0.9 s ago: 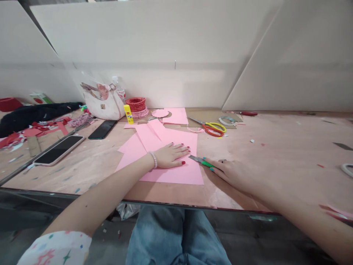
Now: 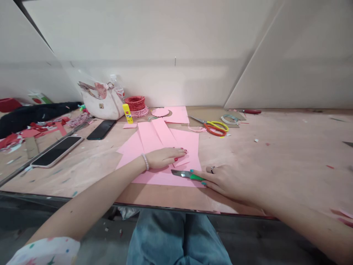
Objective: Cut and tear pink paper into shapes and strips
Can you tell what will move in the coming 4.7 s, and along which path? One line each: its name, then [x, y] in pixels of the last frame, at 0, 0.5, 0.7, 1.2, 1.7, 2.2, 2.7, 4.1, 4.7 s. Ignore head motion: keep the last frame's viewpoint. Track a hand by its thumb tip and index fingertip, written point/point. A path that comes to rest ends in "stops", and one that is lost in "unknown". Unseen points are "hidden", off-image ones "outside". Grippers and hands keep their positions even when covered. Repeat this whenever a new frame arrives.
green utility knife: [191, 176] [194, 176] [192, 176] [191, 174] [191, 174] [202, 170] [201, 168] hidden [194, 156]
right hand: [206, 178]/[192, 172] [209, 177]/[195, 171] [208, 179]/[193, 172] [207, 177]/[193, 171] [208, 177]/[193, 169] [214, 172]/[203, 166] [212, 171]/[200, 164] unknown

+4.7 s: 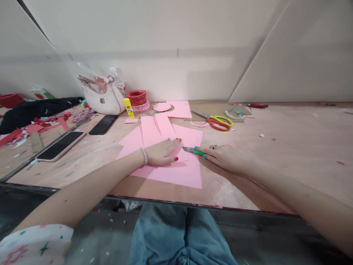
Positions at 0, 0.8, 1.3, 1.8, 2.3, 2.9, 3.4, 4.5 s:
green utility knife: [196, 152] [196, 148] [193, 145] [192, 144] [191, 141] [189, 138] [188, 135] [187, 140]
folded pink paper sheet: [161, 138] [160, 140] [160, 142] [161, 141] [161, 141] [162, 143] [162, 144] [163, 150]
right hand: [207, 155]/[198, 148] [205, 149]/[196, 144] [201, 146]/[194, 142] [200, 145]/[193, 141] [199, 142]/[192, 138] [196, 139]/[188, 135] [194, 137]/[186, 133] [195, 140]/[188, 136]

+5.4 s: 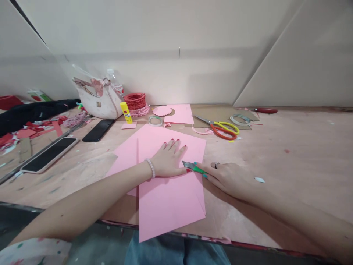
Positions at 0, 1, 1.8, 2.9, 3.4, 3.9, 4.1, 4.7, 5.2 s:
green utility knife: [196, 169] [193, 161] [190, 153] [188, 148] [187, 146] [186, 143] [184, 141] [183, 138] [182, 137]
left hand: [192, 171]/[186, 146] [191, 172]/[178, 142] [191, 172]/[177, 142] [186, 165]/[173, 138] [184, 156]/[173, 137] [184, 157]/[171, 134] [183, 157]/[171, 134] unknown
right hand: [209, 173]/[197, 164] [206, 165]/[195, 157] [200, 156]/[192, 149] [196, 150]/[189, 144] [195, 149]/[188, 143] [191, 145]/[185, 139] [190, 143]/[184, 138] [185, 140]/[180, 134] [186, 137]/[179, 132]

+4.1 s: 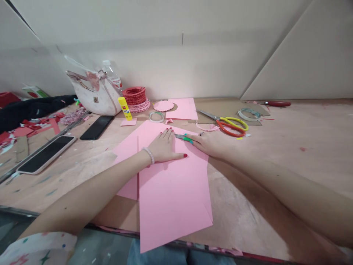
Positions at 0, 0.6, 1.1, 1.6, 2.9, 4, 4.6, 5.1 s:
green utility knife: [188, 139] [186, 136] [186, 134] [214, 138] [242, 145] stops
small pink paper scrap: [170, 120] [170, 120] [170, 120] [170, 120] [170, 120] [170, 119] [197, 100] hidden
right hand: [194, 141]/[187, 135] [189, 137]/[183, 131] [189, 135]/[183, 129] [221, 140]/[214, 131] [180, 140]/[178, 133] [181, 140]/[179, 133] [182, 139]/[181, 133] unknown

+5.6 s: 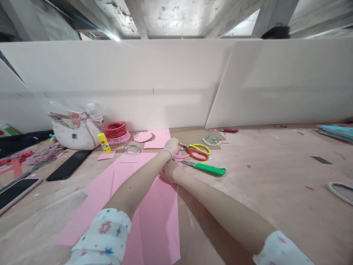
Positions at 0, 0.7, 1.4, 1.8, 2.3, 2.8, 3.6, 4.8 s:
green utility knife: [205, 168] [205, 168] [205, 168] [205, 168] [205, 168] [205, 168] [205, 168] [200, 228]
folded pink paper sheet: [149, 211] [146, 217] [153, 202] [154, 189] [153, 182] [155, 185] [154, 177] [146, 183]
left hand: [181, 148]/[179, 145] [138, 166]/[148, 166] [126, 194]/[130, 194] [149, 177]/[156, 176] [148, 189]/[153, 183] [145, 190]/[146, 189] [110, 156]/[110, 162] [156, 199]/[164, 185]
right hand: [157, 172]/[157, 164] [158, 166]/[157, 162] [167, 173]/[159, 167] [165, 220]/[149, 214] [167, 192]/[160, 186] [170, 190]/[167, 192] [185, 180]/[182, 186] [221, 234]/[212, 227]

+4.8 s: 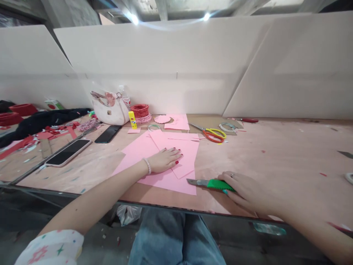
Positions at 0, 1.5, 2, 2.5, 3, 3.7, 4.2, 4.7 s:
green utility knife: [213, 184] [213, 179] [214, 179] [204, 181] [199, 181] [202, 182] [203, 180] [203, 177]
right hand: [230, 189]/[223, 186] [227, 183]/[222, 181] [228, 182]/[223, 182] [220, 187]/[202, 180] [214, 190]/[195, 179] [218, 191]/[197, 179] [220, 187]/[198, 176] [218, 182]/[200, 174]

